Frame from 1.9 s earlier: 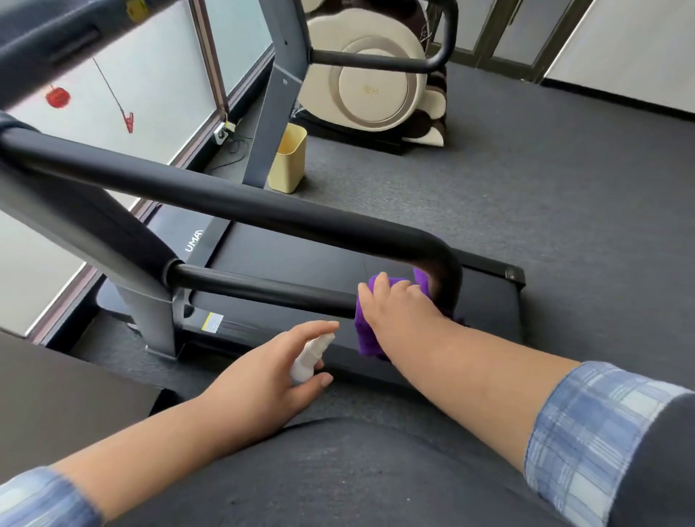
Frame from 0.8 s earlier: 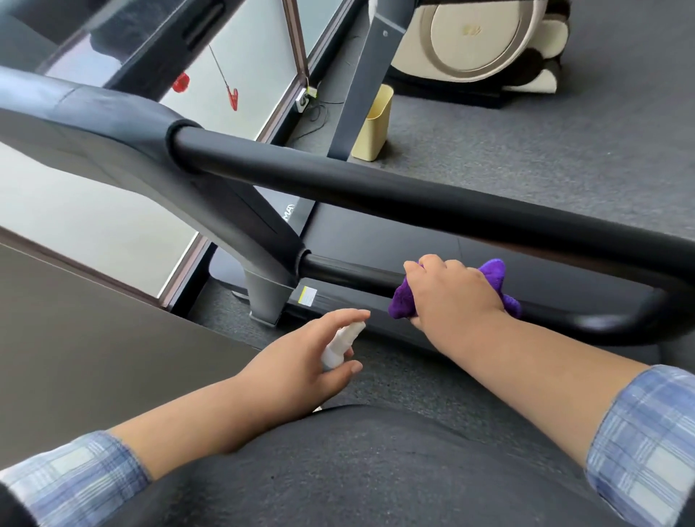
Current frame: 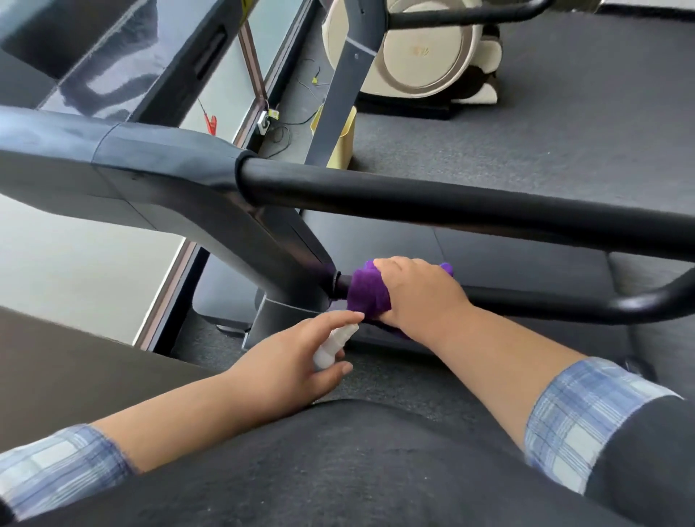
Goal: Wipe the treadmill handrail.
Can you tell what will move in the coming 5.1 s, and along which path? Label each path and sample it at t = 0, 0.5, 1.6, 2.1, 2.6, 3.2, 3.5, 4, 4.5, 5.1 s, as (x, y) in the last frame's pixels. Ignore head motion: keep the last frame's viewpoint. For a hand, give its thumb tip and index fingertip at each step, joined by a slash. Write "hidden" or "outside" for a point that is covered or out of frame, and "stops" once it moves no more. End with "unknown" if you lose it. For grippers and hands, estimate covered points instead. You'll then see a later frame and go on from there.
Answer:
purple cleaning cloth: (391, 289) (418, 296) (558, 310) (385, 294) (426, 295) (511, 306) (628, 286) (593, 297) (544, 301) (416, 286)
small white spray bottle: (331, 348) (286, 346) (319, 337) (301, 340) (300, 331) (394, 342) (487, 356) (535, 417) (473, 430) (324, 369)
left hand: (347, 367)/(362, 318) (308, 371)/(317, 320) (337, 364)/(353, 312) (317, 364)/(335, 316) (317, 356)/(331, 307) (403, 370)/(433, 320) (492, 385)/(537, 337) (556, 443)/(567, 376) (491, 443)/(502, 384) (345, 382)/(353, 329)
right hand: (371, 312)/(375, 273) (360, 324)/(390, 263) (513, 326)/(524, 277) (340, 301)/(348, 256) (381, 305)/(384, 265) (491, 320)/(472, 279) (576, 319)/(556, 314) (564, 322)/(543, 293) (478, 313)/(478, 274) (345, 302)/(348, 267)

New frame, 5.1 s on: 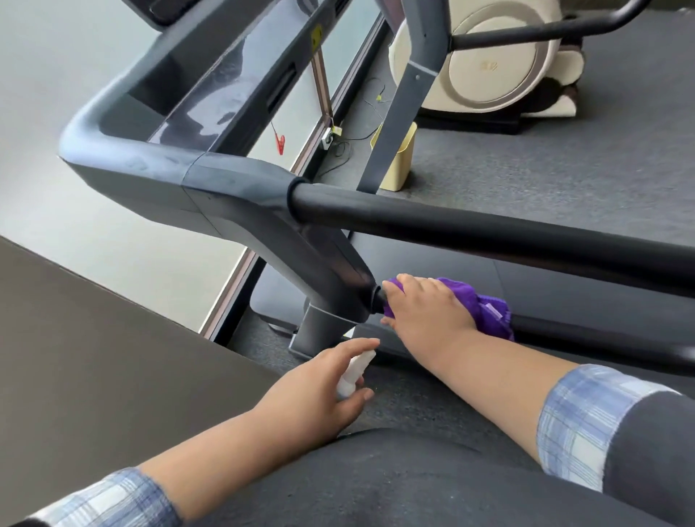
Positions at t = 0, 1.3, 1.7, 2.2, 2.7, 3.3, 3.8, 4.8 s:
purple cleaning cloth: (453, 308) (457, 332) (349, 206) (368, 214) (361, 230) (689, 296) outside outside
small white spray bottle: (352, 376) (388, 358) (298, 292) (252, 296) (265, 302) (543, 369) outside outside
left hand: (371, 392)/(382, 342) (402, 380)/(422, 332) (327, 304)/(313, 250) (287, 309)/(260, 251) (300, 316)/(279, 255) (582, 396)/(610, 314) outside outside
right hand: (380, 316)/(387, 282) (450, 336)/(468, 293) (345, 223)/(360, 139) (281, 226)/(308, 165) (309, 224)/(306, 155) (638, 298)/(662, 226) outside outside

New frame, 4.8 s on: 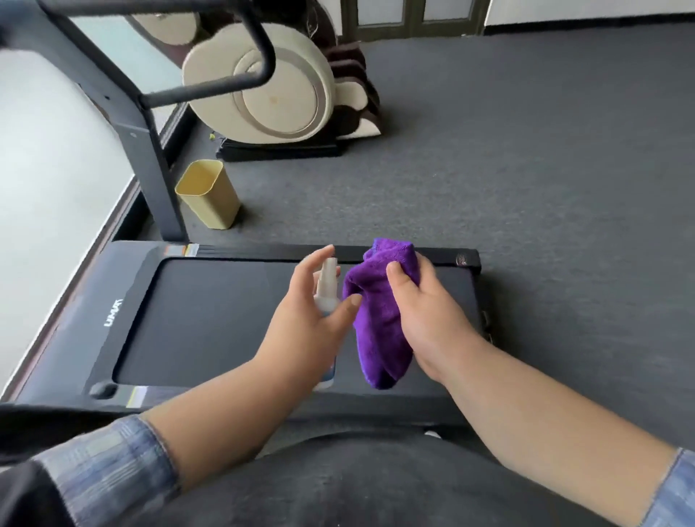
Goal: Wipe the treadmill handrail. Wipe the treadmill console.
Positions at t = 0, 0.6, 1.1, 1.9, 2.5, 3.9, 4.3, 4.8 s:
purple cleaning cloth: (382, 310) (363, 195) (228, 123) outside outside outside outside outside
small white spray bottle: (327, 292) (312, 162) (167, 89) outside outside outside outside outside
left hand: (363, 295)/(339, 247) (328, 182)/(315, 116) (188, 110)/(167, 56) outside outside outside outside outside
right hand: (390, 261)/(385, 249) (342, 191)/(347, 163) (219, 132)/(230, 131) (101, 13)/(83, 14) outside/(27, 35) outside outside outside

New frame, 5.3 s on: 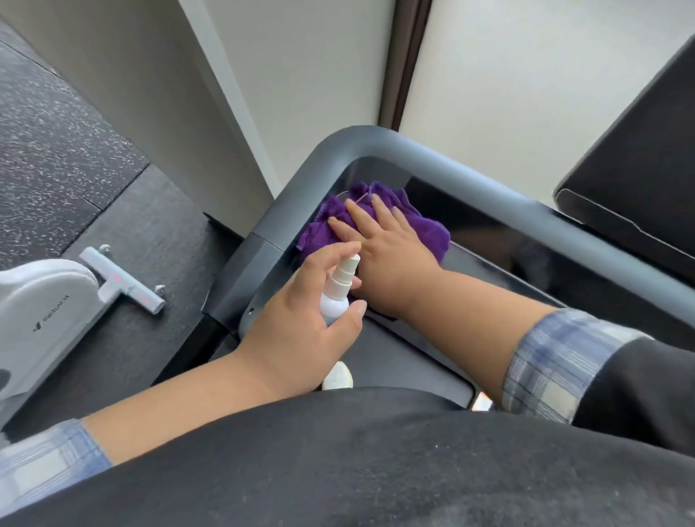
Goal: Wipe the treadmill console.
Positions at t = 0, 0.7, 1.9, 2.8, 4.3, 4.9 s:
purple cleaning cloth: (372, 234) (377, 231) (558, 330) outside (560, 337) (375, 232)
small white spray bottle: (337, 293) (318, 265) (552, 325) outside (557, 395) (330, 321)
left hand: (362, 306)/(360, 247) (342, 279)/(340, 218) (544, 349)/(634, 308) outside (560, 412)/(621, 363) (352, 337)/(368, 285)
right hand: (333, 270)/(336, 217) (336, 277)/(340, 221) (482, 346)/(495, 291) outside (505, 348)/(524, 297) (332, 265)/(346, 203)

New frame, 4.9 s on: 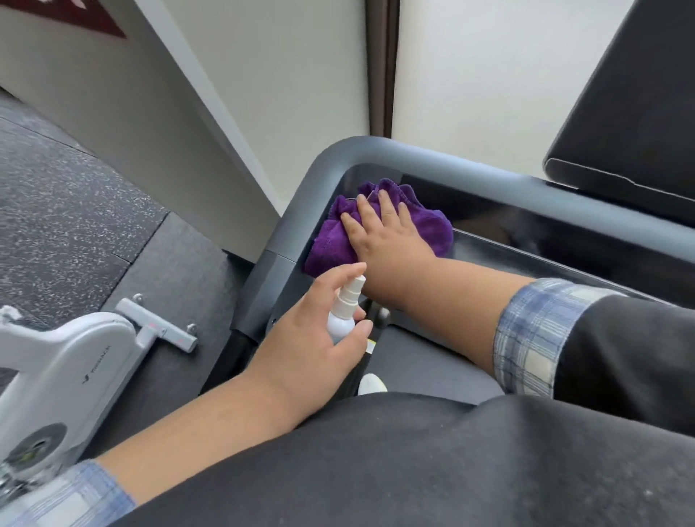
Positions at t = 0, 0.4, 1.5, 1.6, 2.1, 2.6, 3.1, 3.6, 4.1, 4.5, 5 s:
purple cleaning cloth: (377, 230) (395, 244) (574, 290) (606, 298) outside outside outside outside outside outside outside
small white spray bottle: (343, 313) (330, 304) (376, 225) (387, 222) (554, 289) (632, 305) (687, 323) outside outside outside (694, 453)
left hand: (367, 327)/(372, 273) (352, 317)/(355, 259) (387, 240)/(388, 206) (398, 237)/(399, 199) (567, 295)/(600, 255) (645, 315)/(677, 264) (679, 327)/outside outside outside outside (692, 467)/outside
right hand: (341, 266)/(347, 210) (359, 290)/(360, 228) (563, 293)/(575, 263) (603, 298)/(611, 268) outside outside outside outside outside outside outside

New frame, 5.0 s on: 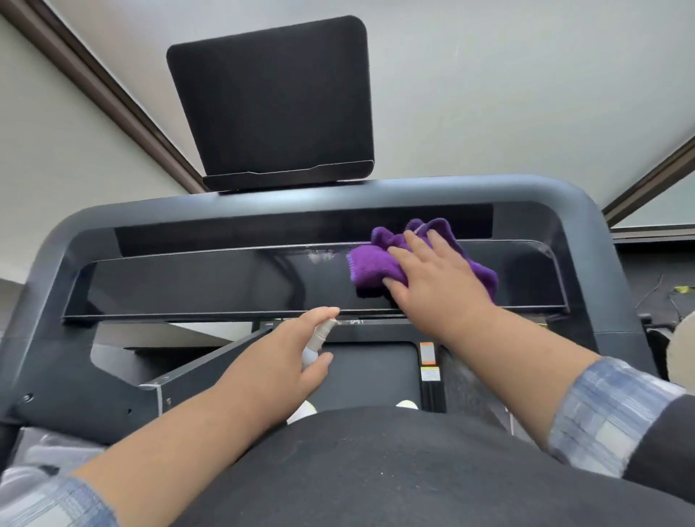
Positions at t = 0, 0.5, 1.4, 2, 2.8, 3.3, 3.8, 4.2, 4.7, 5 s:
purple cleaning cloth: (419, 263) (329, 264) (345, 266) (472, 263) (468, 264) (293, 264) (202, 269) (206, 281) (150, 286) (104, 285)
small white spray bottle: (315, 344) (286, 344) (303, 340) (357, 331) (324, 334) (212, 346) (111, 347) (60, 349) (21, 350) (5, 362)
left hand: (327, 355)/(337, 309) (306, 358)/(310, 311) (318, 352)/(328, 305) (372, 349)/(390, 309) (342, 348)/(351, 304) (231, 354)/(236, 305) (134, 352)/(122, 308) (84, 354)/(67, 310) (39, 353)/(31, 306) (21, 363)/(14, 320)
right hand: (387, 278)/(395, 248) (290, 289)/(296, 255) (317, 289)/(312, 262) (442, 278)/(436, 252) (418, 276)/(439, 241) (267, 287)/(262, 263) (173, 307)/(179, 277) (189, 321)/(194, 286) (129, 335)/(137, 298) (71, 321)/(90, 279)

